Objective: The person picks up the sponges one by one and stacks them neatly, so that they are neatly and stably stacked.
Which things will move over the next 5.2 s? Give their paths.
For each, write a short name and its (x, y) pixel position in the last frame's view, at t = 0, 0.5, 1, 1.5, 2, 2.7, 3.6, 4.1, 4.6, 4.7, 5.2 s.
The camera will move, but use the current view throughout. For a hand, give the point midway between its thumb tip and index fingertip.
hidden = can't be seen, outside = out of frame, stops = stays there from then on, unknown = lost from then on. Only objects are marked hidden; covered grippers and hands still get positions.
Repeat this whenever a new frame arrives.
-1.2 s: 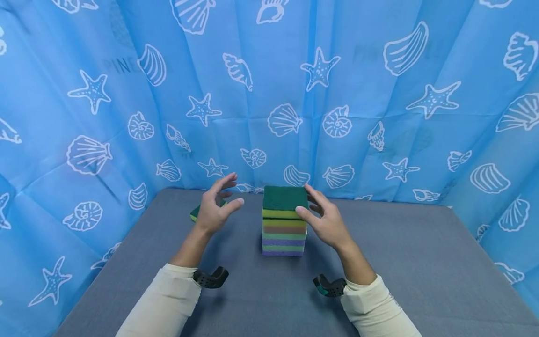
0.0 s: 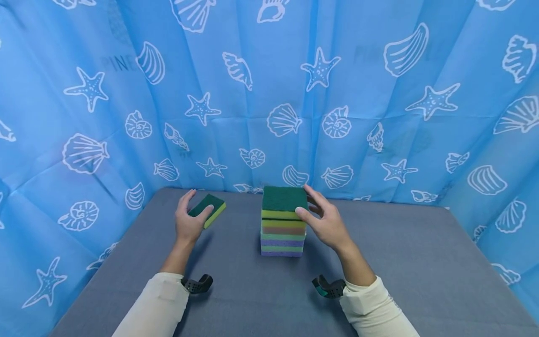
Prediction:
green and yellow sponge: (208, 209) (208, 209) (208, 209) (208, 208) (207, 210) (206, 201) (210, 190) (225, 187) (242, 184) (247, 184) (262, 183)
left hand: (209, 197) (205, 207) (205, 212) (203, 214) (200, 215) (199, 208) (202, 196) (213, 189) (229, 185) (232, 185) (248, 183)

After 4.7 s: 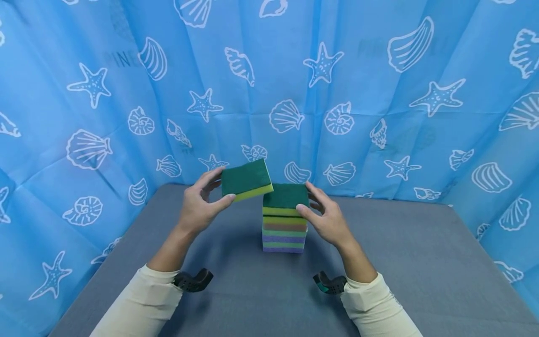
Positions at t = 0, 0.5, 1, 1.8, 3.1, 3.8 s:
green and yellow sponge: (247, 180) (263, 180) (274, 181) (286, 186) stops
left hand: (234, 181) (250, 179) (263, 178) (276, 181) stops

